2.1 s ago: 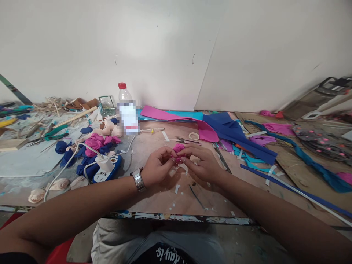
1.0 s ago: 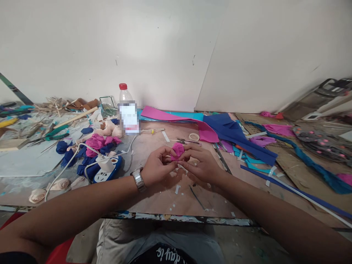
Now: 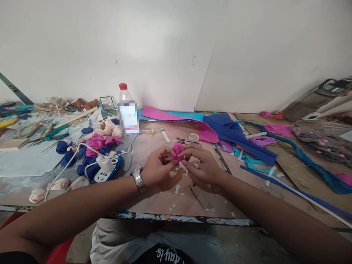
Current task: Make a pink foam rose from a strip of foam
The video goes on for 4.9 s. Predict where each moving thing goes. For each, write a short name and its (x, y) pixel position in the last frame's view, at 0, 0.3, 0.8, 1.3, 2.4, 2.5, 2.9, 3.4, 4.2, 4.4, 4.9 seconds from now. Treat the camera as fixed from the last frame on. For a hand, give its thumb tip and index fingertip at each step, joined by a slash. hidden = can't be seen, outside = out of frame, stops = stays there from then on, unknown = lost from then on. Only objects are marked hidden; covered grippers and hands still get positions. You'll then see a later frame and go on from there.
pink foam rose: (178, 152) (177, 153) (178, 153) (181, 158) (179, 159) (180, 158) (180, 162) (180, 163) (180, 164) (180, 164) (183, 158)
left hand: (183, 162)/(176, 157) (184, 163)/(177, 157) (183, 164)/(176, 159) (179, 168)/(177, 164) (180, 155)/(176, 153) (180, 155)/(178, 156) (181, 156)/(177, 160) (181, 156)/(177, 156) (179, 155)/(178, 154) (179, 155)/(177, 155) (186, 167)/(182, 151)
right hand: (183, 159)/(179, 158) (181, 160)/(179, 159) (182, 159)/(179, 159) (181, 158)/(180, 146) (180, 158)/(180, 161) (180, 158)/(182, 161) (180, 156)/(182, 159) (181, 156)/(180, 157) (181, 157)/(181, 157) (181, 156)/(181, 156) (183, 153)/(185, 149)

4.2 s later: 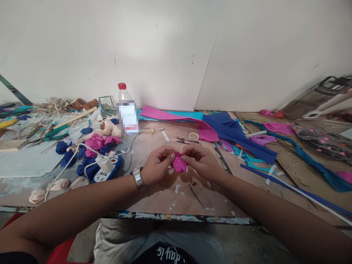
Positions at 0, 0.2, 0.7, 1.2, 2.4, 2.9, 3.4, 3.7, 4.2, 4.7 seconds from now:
pink foam rose: (179, 163) (179, 163) (182, 157) (176, 149) (176, 147) (175, 148) (180, 156) (181, 160) stops
left hand: (178, 154)/(178, 154) (178, 155)/(177, 155) (186, 167)/(181, 150) (180, 155)/(173, 144) (181, 157)/(173, 145) (181, 157)/(174, 146) (185, 164)/(182, 157) (187, 167)/(185, 161) (186, 166)/(183, 156) (187, 167)/(186, 160)
right hand: (181, 156)/(181, 156) (181, 156)/(180, 156) (183, 152)/(185, 148) (184, 153)/(189, 154) (181, 158)/(180, 158) (181, 160)/(177, 158) (180, 156)/(179, 151) (182, 154)/(180, 154) (182, 157)/(178, 157) (181, 156)/(178, 153)

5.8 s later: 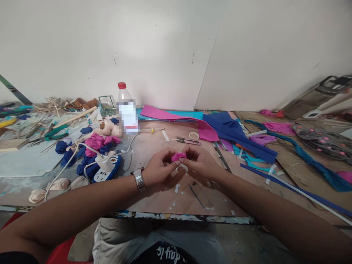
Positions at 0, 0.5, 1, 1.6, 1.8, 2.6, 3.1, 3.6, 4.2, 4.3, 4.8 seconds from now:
pink foam rose: (179, 158) (178, 160) (175, 160) (175, 161) (174, 160) (174, 158) (173, 159) (173, 157) (172, 155) (173, 154) (177, 150)
left hand: (183, 161)/(181, 158) (184, 166)/(182, 162) (183, 163)/(178, 165) (186, 165)/(181, 167) (186, 163)/(183, 165) (184, 159)/(181, 164) (187, 166)/(180, 167) (185, 164)/(180, 165) (175, 160)/(175, 164) (175, 157)/(176, 160) (180, 153)/(178, 158)
right hand: (178, 159)/(183, 159) (177, 162)/(185, 161) (177, 163)/(183, 161) (177, 161)/(180, 160) (178, 159)/(182, 161) (179, 159)/(176, 161) (178, 158)/(179, 160) (177, 159)/(180, 159) (181, 160)/(175, 161) stops

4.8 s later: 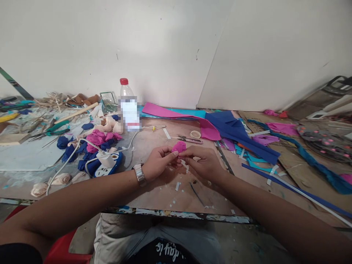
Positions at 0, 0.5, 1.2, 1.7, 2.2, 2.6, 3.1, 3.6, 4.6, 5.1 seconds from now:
pink foam rose: (179, 148) (179, 148) (180, 149) (184, 154) (183, 161) (182, 158) (181, 159) (179, 159) stops
left hand: (181, 151)/(179, 156) (181, 151)/(178, 159) (184, 155)/(179, 160) (185, 159)/(180, 165) (182, 156)/(180, 158) (180, 154)/(179, 155) (181, 155)/(180, 158) (180, 153)/(179, 156) (183, 158)/(181, 158) (183, 158)/(182, 162)
right hand: (181, 156)/(177, 157) (181, 155)/(179, 154) (180, 155)/(186, 156) (179, 160)/(178, 141) (178, 159)/(180, 153) (178, 157)/(181, 156) (181, 154)/(182, 157) (182, 157)/(180, 159) (179, 155)/(180, 157) (180, 155)/(179, 156)

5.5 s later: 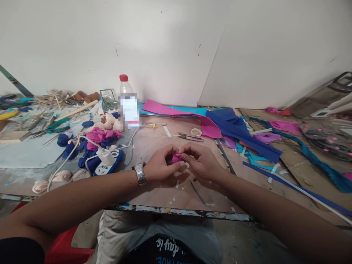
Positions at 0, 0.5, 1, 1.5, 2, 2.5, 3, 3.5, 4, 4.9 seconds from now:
pink foam rose: (177, 158) (176, 155) (175, 154) (175, 153) (172, 152) (174, 150) (175, 150) (175, 151) (176, 149) (181, 147)
left hand: (186, 163)/(181, 159) (185, 163)/(180, 150) (184, 160)/(182, 151) (185, 160)/(181, 151) (183, 155)/(179, 151) (184, 156)/(178, 146) (184, 156)/(180, 147) stops

